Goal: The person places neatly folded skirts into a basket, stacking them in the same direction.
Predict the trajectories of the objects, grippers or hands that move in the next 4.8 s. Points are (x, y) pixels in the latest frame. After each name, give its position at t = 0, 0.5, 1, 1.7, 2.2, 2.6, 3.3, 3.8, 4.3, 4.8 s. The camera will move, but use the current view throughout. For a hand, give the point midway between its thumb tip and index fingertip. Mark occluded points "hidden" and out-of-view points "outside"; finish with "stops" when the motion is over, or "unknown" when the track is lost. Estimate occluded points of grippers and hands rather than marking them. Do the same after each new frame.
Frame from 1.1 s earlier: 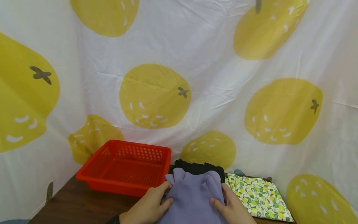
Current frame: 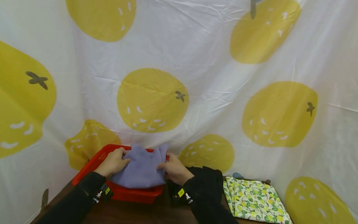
folded lavender skirt: (142, 168) (131, 175) (134, 176) stops
folded black skirt: (201, 181) (201, 181) (201, 181) (201, 181) (198, 182) (197, 183) (198, 198) (203, 199) (203, 200) (200, 202)
left hand: (130, 155) (122, 159) (140, 163) (179, 181) (188, 193) (185, 198) (183, 217) (180, 210) (174, 200) (177, 200)
right hand: (157, 157) (151, 160) (167, 163) (193, 177) (198, 186) (199, 190) (201, 208) (207, 201) (216, 203) (207, 204)

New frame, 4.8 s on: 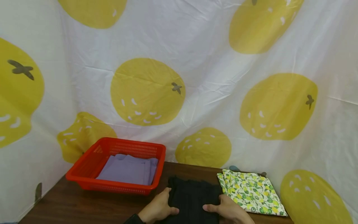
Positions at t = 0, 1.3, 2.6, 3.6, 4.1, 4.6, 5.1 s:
folded black skirt: (194, 202) (196, 196) (151, 159) (130, 163) (130, 167) stops
left hand: (173, 194) (177, 182) (138, 149) (116, 152) (124, 154) (142, 161) (163, 173)
right hand: (203, 197) (203, 188) (162, 152) (150, 155) (154, 155) (169, 161) (191, 172)

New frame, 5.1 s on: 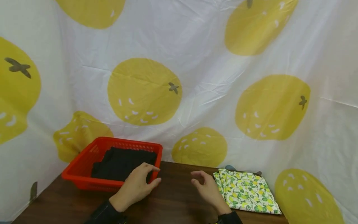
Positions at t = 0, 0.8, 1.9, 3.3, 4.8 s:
folded lemon-print skirt: (247, 192) (247, 191) (226, 196) (207, 198) (196, 200)
left hand: (160, 172) (186, 186) (202, 205) (182, 208) (172, 193)
right hand: (188, 171) (215, 185) (201, 186) (218, 188) (212, 190)

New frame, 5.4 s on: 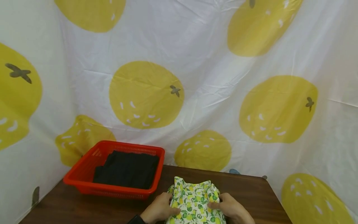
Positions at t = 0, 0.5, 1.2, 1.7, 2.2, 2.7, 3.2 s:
folded lemon-print skirt: (195, 205) (194, 206) (198, 205) (197, 198) (193, 192) (180, 179) hidden
left hand: (175, 201) (176, 201) (175, 194) (177, 186) (173, 178) (163, 167) unknown
right hand: (205, 197) (201, 191) (204, 193) (205, 185) (201, 178) (191, 166) unknown

